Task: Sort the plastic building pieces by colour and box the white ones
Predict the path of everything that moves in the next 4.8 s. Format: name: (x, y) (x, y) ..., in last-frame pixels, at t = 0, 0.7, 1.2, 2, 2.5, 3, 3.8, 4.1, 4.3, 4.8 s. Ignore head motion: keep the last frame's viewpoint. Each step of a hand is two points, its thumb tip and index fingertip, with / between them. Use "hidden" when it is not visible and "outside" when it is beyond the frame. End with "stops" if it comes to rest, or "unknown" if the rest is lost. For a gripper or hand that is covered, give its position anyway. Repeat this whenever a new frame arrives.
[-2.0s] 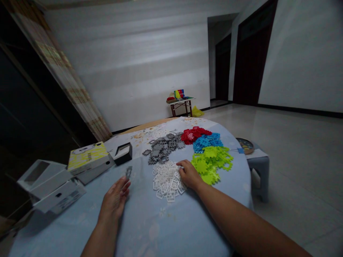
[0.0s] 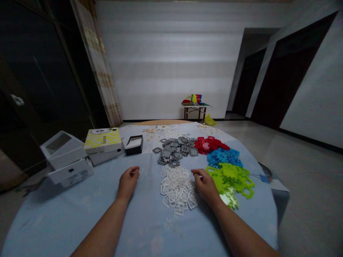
black cardboard box: (134, 145) (134, 145) (134, 143) (136, 178) (137, 179) (138, 176) (139, 193) (140, 196) (142, 196) (135, 204)
flat white box insert: (133, 143) (133, 143) (133, 143) (134, 176) (135, 176) (130, 169) (146, 149) (131, 170) stops
left hand: (139, 170)/(139, 167) (137, 152)/(124, 150) (141, 149)/(121, 147) (122, 194)/(116, 169) (128, 193)/(112, 170) (131, 193)/(114, 169) (115, 212)/(124, 179) (117, 215)/(127, 180) (119, 214)/(128, 180) (119, 195)/(127, 188)
right hand: (196, 175)/(191, 173) (189, 180)/(183, 178) (187, 182)/(182, 180) (189, 182)/(184, 181) (142, 195)/(138, 184) (122, 186)/(129, 179) (162, 145)/(159, 148) unknown

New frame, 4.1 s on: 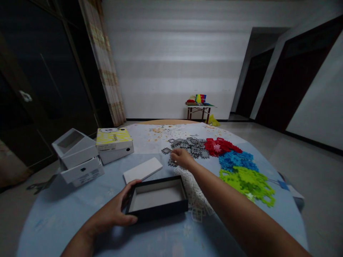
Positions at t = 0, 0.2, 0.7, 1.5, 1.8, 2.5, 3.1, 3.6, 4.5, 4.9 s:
black cardboard box: (157, 198) (158, 198) (154, 207) (163, 201) (165, 198) stops
handful of white plastic pieces: hidden hidden hidden hidden hidden (187, 180) (191, 170) (168, 174) (166, 196) (166, 196)
left hand: (134, 219)/(141, 181) (136, 217)/(142, 181) (136, 197)/(141, 189) (157, 184)/(152, 178) (155, 177)/(156, 169) (153, 179)/(156, 173) (153, 179)/(156, 172) (150, 179)/(153, 169) (154, 180)/(154, 170) (153, 180)/(154, 170)

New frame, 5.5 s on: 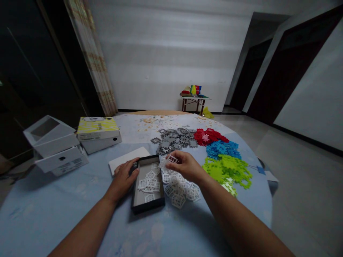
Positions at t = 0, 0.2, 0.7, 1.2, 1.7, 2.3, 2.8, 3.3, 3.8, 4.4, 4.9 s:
handful of white plastic pieces: (169, 163) (157, 164) (149, 176) hidden hidden hidden hidden hidden hidden hidden hidden
handful of white plastic pieces: hidden hidden hidden (174, 168) (172, 168) (175, 164) (163, 159) (150, 178) hidden hidden hidden
right hand: (166, 166)/(166, 162) (153, 166)/(152, 161) (173, 166)/(176, 156) (173, 169)/(175, 162) (172, 173)/(174, 164) (179, 164)/(176, 163) (163, 159)/(161, 158) (165, 167)/(163, 161) (174, 180)/(180, 167) (175, 181)/(179, 169) (177, 176)/(175, 167)

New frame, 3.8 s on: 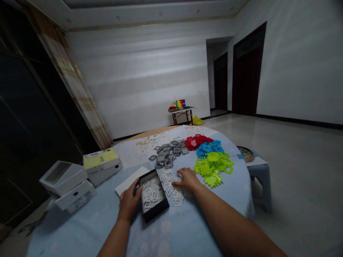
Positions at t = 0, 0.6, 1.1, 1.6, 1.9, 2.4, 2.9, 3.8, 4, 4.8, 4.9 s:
handful of white plastic pieces: hidden hidden (172, 178) (172, 174) (166, 170) (153, 186) hidden hidden hidden hidden hidden
handful of white plastic pieces: hidden hidden hidden hidden hidden hidden hidden (171, 177) (166, 173) (153, 187) hidden
right hand: (173, 184)/(177, 174) (174, 185)/(176, 175) (175, 182)/(172, 174) (174, 173)/(172, 168) (168, 168)/(167, 164) (156, 173)/(153, 171) (174, 208)/(167, 187) (174, 175)/(171, 172) (169, 170)/(167, 167) (159, 178)/(154, 170) (165, 174)/(160, 167)

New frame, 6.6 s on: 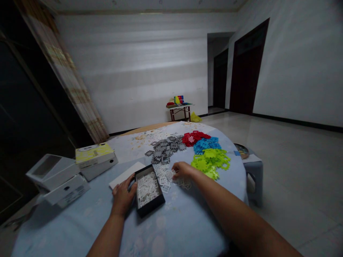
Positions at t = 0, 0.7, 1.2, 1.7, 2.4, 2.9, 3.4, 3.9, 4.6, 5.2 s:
handful of white plastic pieces: hidden hidden hidden hidden (164, 174) (167, 171) (159, 163) (150, 184) hidden hidden
right hand: (175, 181)/(172, 172) (180, 185)/(176, 173) (166, 191)/(163, 176) (169, 173)/(170, 164) (161, 182)/(163, 170) (168, 170)/(167, 170) (157, 161)/(155, 161) (153, 161)/(149, 163) (172, 173)/(176, 165) (172, 182)/(170, 175)

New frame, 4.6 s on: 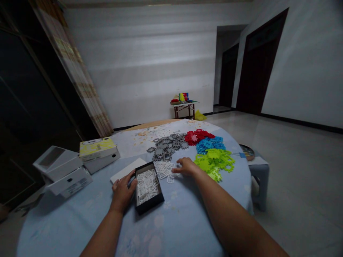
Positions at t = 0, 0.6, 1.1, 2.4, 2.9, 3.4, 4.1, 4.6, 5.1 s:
right hand: (173, 171)/(177, 163) (172, 181)/(171, 173) (171, 184)/(169, 175) (155, 167)/(149, 164) (155, 187)/(152, 188) (176, 180)/(174, 173) (161, 172)/(164, 165) (163, 172)/(162, 167) (162, 180)/(166, 168)

